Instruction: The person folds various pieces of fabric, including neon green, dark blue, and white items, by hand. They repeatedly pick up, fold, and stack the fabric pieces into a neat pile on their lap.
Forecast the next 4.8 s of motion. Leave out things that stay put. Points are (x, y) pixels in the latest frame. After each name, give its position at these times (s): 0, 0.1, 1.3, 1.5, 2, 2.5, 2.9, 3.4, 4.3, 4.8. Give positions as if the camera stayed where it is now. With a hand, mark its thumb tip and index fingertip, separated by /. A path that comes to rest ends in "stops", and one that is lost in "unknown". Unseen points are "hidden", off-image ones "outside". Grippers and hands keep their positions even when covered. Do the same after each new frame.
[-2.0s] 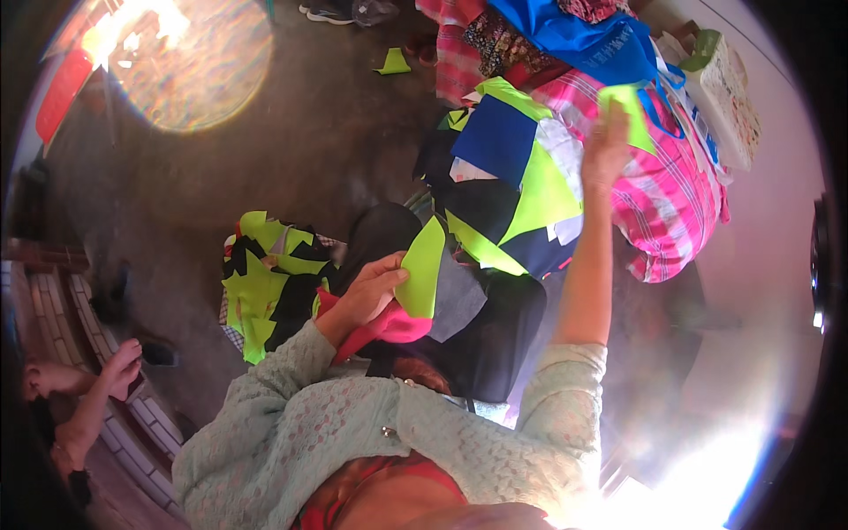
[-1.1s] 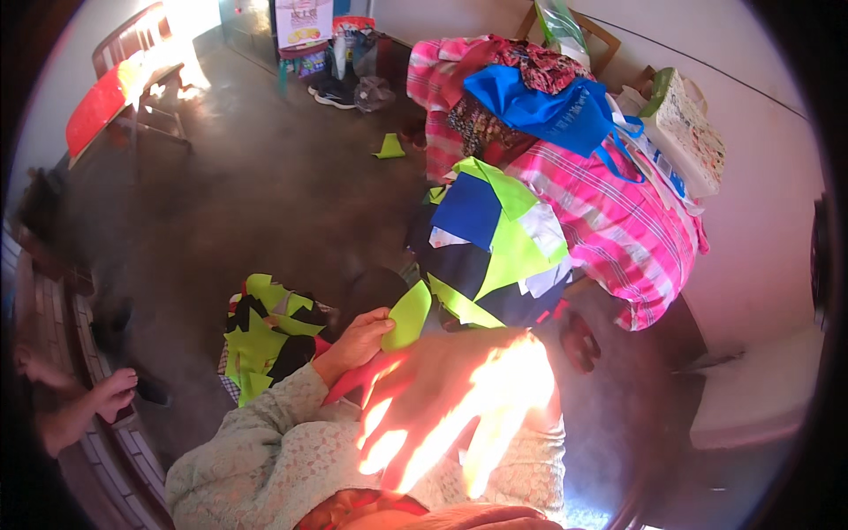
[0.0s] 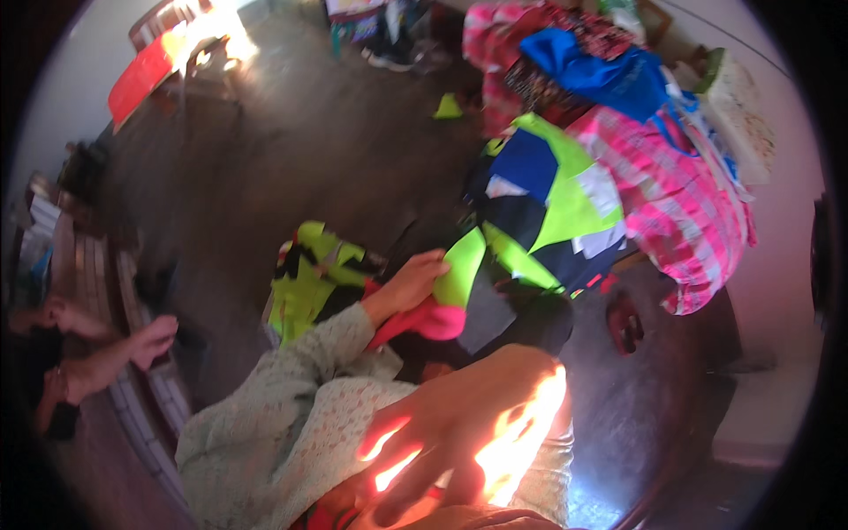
neon green fabric piece: (460, 268) (458, 262) (457, 274) (472, 261) (561, 218) (558, 220) (563, 213) stops
left hand: (441, 265)/(447, 264) (444, 260)/(450, 261) (423, 250)/(439, 247) (422, 246)/(437, 245) unknown
right hand: (522, 405)/(480, 416) (564, 377)/(524, 388) (490, 273)/(489, 270) (505, 241)/(503, 232) (592, 228)/(599, 212) (594, 226)/(602, 205) (587, 214)/(605, 192) (533, 216)/(552, 187) stops

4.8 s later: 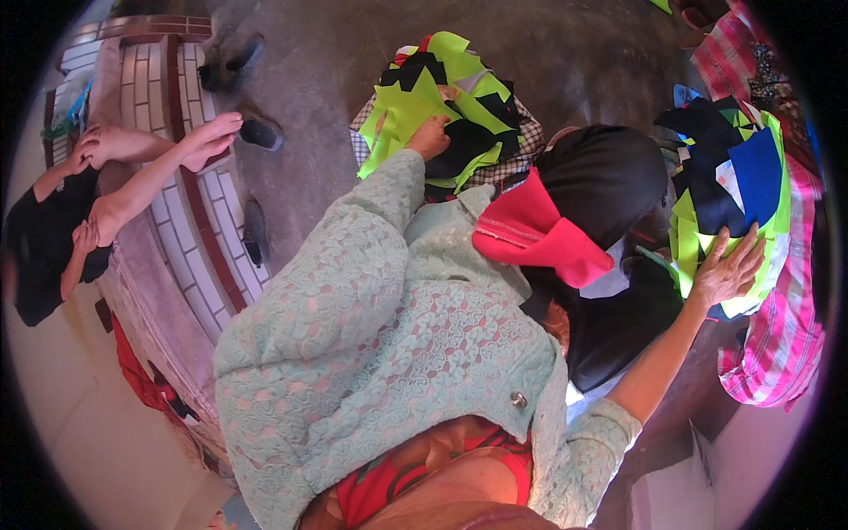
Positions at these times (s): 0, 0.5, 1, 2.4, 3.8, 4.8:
long dark navy fabric piece: (464, 143) (464, 143) (457, 149) (679, 120) (761, 448) (799, 286)
pointed neon green fabric piece: (411, 109) (411, 109) (410, 106) (699, 80) (692, 209) (688, 210)
left hand: (443, 137)/(449, 120) (453, 128)/(459, 112) (449, 133)/(449, 128) (641, 61)/(655, 46) (670, 213)/(673, 202) (673, 221)/(672, 206)
right hand: (725, 228)/(757, 222) (726, 229)/(756, 222) (726, 230)/(757, 224) (670, 244)/(741, 244) (778, 363)/(777, 355) (753, 327)/(752, 317)

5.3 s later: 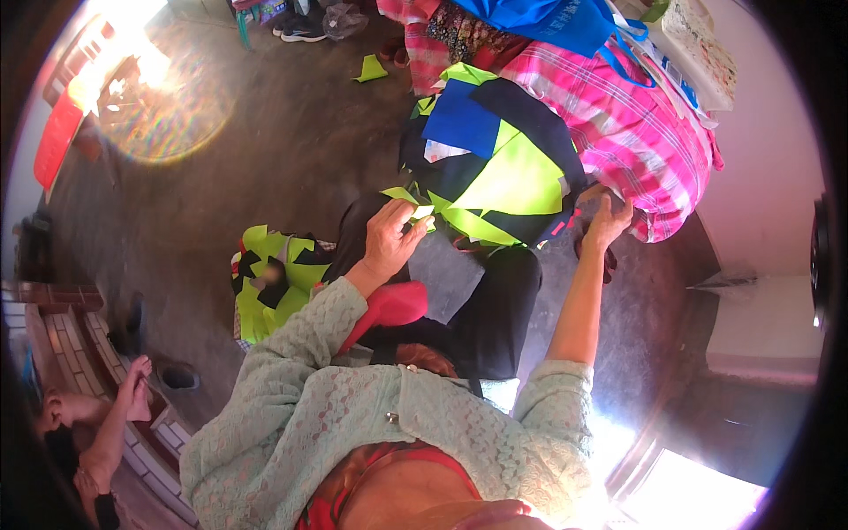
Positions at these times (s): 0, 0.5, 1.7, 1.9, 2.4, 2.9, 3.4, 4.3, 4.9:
pointed neon green fabric piece: (411, 205) (426, 215) (469, 153) (473, 147) stops
wide dark navy fabric piece: hidden hidden hidden hidden hidden hidden (272, 296) (222, 222) (347, 222)
left hand: (428, 220)/(420, 212) (435, 231)/(435, 221) (414, 210)/(402, 186) (415, 211)/(405, 188) (399, 198)/(397, 185) (263, 221)/(264, 219) (276, 303)/(262, 302) (188, 219)/(191, 212) (275, 186)/(298, 166)
right hand: (606, 195)/(620, 195) (425, 250)/(432, 207) (485, 142)/(504, 107) (453, 162)/(471, 125) (395, 278)/(396, 225) (358, 327)/(338, 299) (357, 328)/(339, 299) (354, 326)/(339, 297) (441, 244)/(369, 232)

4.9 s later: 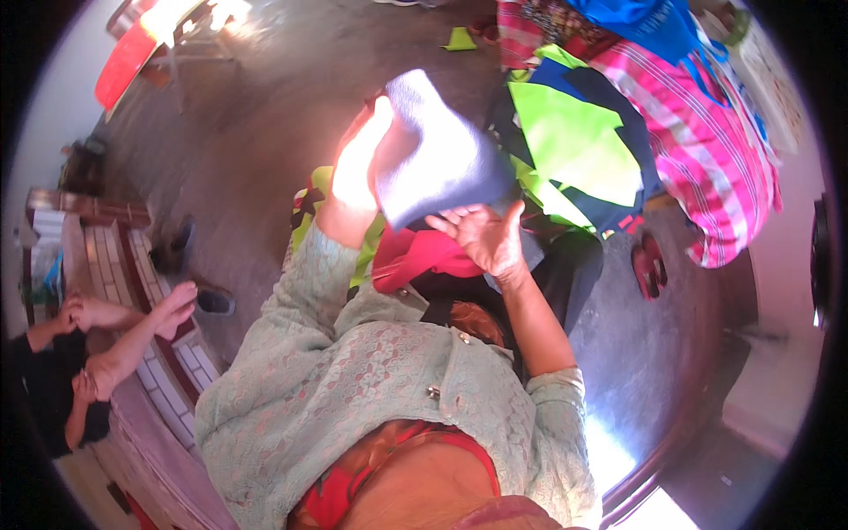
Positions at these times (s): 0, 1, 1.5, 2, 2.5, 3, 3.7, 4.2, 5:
wide dark navy fabric piece: (440, 159) (603, 122) (584, 142) (568, 138) stops
squarish neon green fabric piece: hidden hidden hidden hidden hidden (356, 250) (356, 250) (360, 245) (317, 146)
left hand: (377, 109)/(402, 96) (501, 79)/(517, 79) (539, 118)/(523, 98) (523, 151)/(513, 125) (515, 145)/(505, 120) (309, 156)/(309, 153) (359, 276)/(364, 265) (365, 276)/(366, 272) (316, 160)/(305, 144)
right hand: (522, 203)/(452, 180) (683, 152)/(680, 134) (650, 182)/(660, 182) (597, 145)/(631, 126) (566, 143)/(589, 118) (577, 144)/(596, 117) (580, 143)/(599, 116) unknown

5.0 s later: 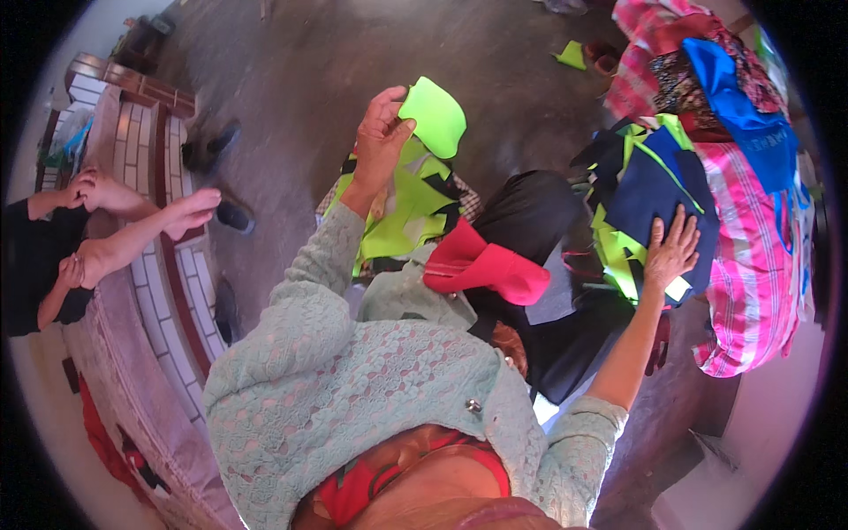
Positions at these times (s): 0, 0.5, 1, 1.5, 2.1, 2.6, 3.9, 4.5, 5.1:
squarish neon green fabric piece: (433, 115) (594, 198) (583, 252) (567, 252) (650, 182) (672, 167) stops
left hand: (413, 122)/(407, 102) (511, 166)/(519, 159) (556, 185)/(577, 188) (555, 228)/(571, 201) (549, 223)/(566, 194) (552, 225)/(567, 201) (412, 119)/(431, 110) (409, 200)/(407, 187) (415, 200)/(423, 187)
right hand: (657, 218)/(682, 205) (647, 242)/(634, 193) (597, 244)/(605, 223) (604, 246)/(602, 232) (668, 175)/(675, 154) (696, 180)/(712, 164) (637, 202)/(661, 177) (638, 204)/(662, 181) unknown

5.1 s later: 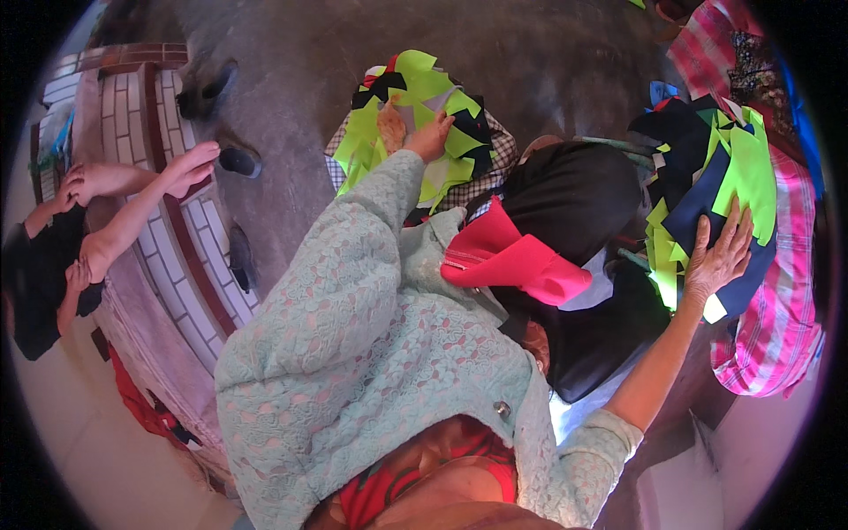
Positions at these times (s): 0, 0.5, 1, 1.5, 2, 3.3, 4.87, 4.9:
neon green and navy fabric pieces: (464, 117) (464, 117) (451, 122) (437, 121) (417, 123) (576, 14) (570, 201) (567, 201)
left hand: (440, 137)/(450, 122) (461, 133)/(477, 124) (459, 143)/(463, 141) (413, 148)/(416, 145) (370, 137)/(377, 127) outside (500, 175)/(502, 123) (498, 174)/(501, 122)

